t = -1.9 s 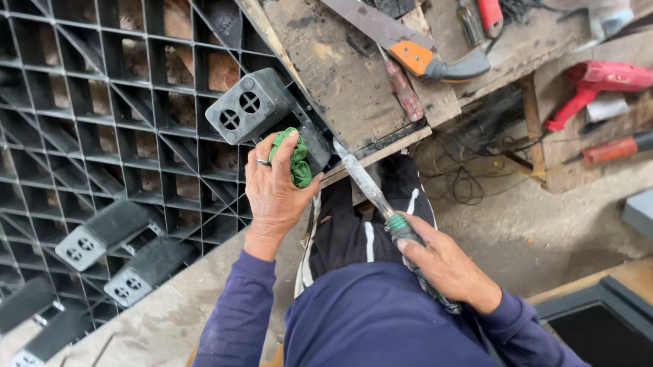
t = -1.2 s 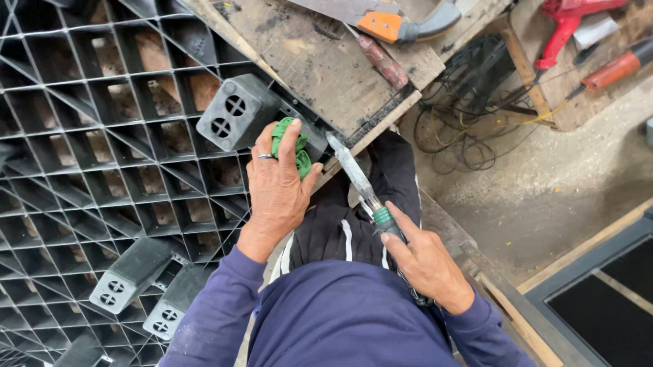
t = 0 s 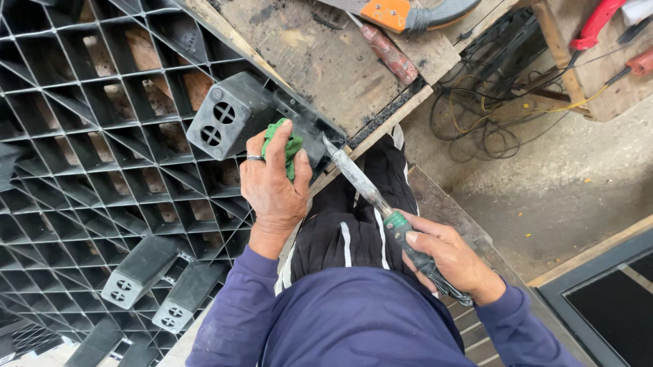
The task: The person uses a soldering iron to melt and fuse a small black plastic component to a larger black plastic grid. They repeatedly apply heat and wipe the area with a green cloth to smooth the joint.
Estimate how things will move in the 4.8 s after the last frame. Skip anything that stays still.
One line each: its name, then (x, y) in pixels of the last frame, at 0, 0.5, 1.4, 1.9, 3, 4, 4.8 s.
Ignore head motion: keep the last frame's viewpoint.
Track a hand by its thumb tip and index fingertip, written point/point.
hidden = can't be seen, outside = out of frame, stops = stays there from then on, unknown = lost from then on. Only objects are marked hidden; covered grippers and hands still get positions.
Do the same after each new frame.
soldering iron with green handle: (393, 220) (392, 217) (393, 208) (394, 200) (411, 195) (445, 183) (415, 214)
crumpled green cloth: (285, 147) (284, 151) (280, 152) (279, 149) (305, 144) hidden (326, 107)
left hand: (302, 155)/(287, 123) (301, 156)/(287, 126) (297, 156)/(283, 127) (295, 156)/(281, 127) (307, 163)/(297, 127) (338, 139)/(334, 139) (331, 112)/(319, 99)
right hand: (411, 237)/(389, 217) (410, 228)/(385, 214) (413, 218)/(386, 208) (414, 213)/(389, 194) (431, 210)/(407, 185) (464, 209)/(439, 181) (432, 235)/(412, 210)

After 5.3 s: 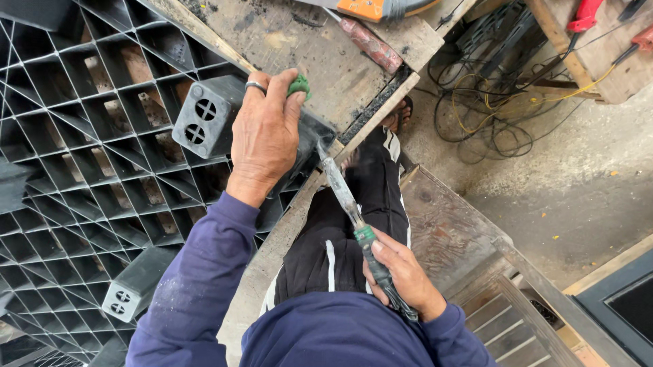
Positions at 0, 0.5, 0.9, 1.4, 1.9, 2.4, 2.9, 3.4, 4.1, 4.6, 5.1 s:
soldering iron with green handle: (362, 230) (363, 233) (367, 229) (362, 225) (351, 235) (351, 242) (355, 237) (388, 213) (401, 163) (398, 151) (398, 163)
crumpled green cloth: (298, 88) (301, 89) (302, 93) (313, 106) (321, 100) (317, 100) (315, 100) (312, 102) (284, 79) (282, 81) (284, 86)
left hand: (301, 99)/(293, 74) (304, 97)/(296, 75) (306, 101)/(300, 81) (316, 120)/(313, 98) (322, 111)/(319, 90) (319, 107)/(313, 86) (317, 109)/(311, 89) (315, 112)/(307, 92) (289, 88)/(276, 67) (287, 90)/(274, 76) (290, 97)/(275, 83)
right hand: (377, 245)/(357, 227) (379, 246)/(357, 226) (383, 241)/(360, 222) (377, 239)/(356, 222) (360, 252)/(340, 238) (360, 259)/(342, 242) (364, 252)/(346, 236) (406, 218)/(396, 235) (414, 162)/(413, 184) (410, 144)/(411, 169) (418, 158)/(407, 181)

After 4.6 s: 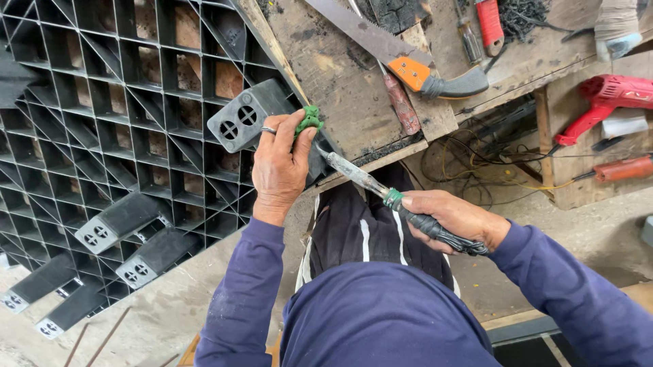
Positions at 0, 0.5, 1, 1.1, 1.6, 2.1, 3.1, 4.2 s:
soldering iron with green handle: (394, 200) (392, 211) (384, 209) (383, 206) (381, 207) (376, 196) (381, 207) (378, 209)
right hand: (406, 198)/(401, 216) (410, 213)/(396, 226) (396, 212)/(386, 225) (394, 211)/(386, 223) (394, 211)/(385, 224) (390, 190)/(379, 215) (394, 202)/(391, 231) (388, 207)/(396, 233)

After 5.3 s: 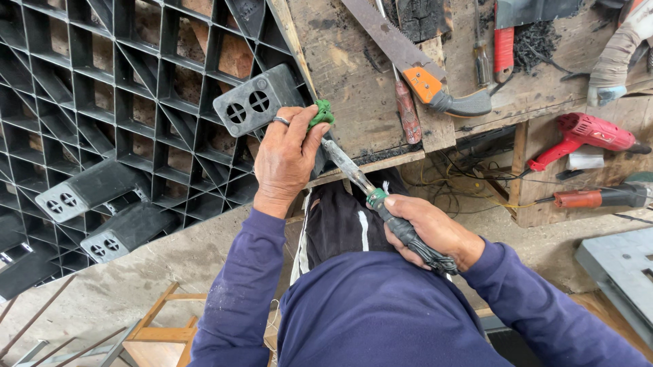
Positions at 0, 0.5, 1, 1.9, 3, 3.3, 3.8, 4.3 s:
soldering iron with green handle: (379, 200) (388, 212) (390, 207) (386, 208) (387, 212) (385, 209) (386, 214) (384, 214)
right hand: (392, 200)/(394, 225) (405, 215)/(398, 234) (400, 213)/(394, 227) (401, 211)/(398, 231) (400, 212)/(401, 235) (401, 207)/(403, 239) (396, 220)/(387, 232) (395, 217)/(391, 236)

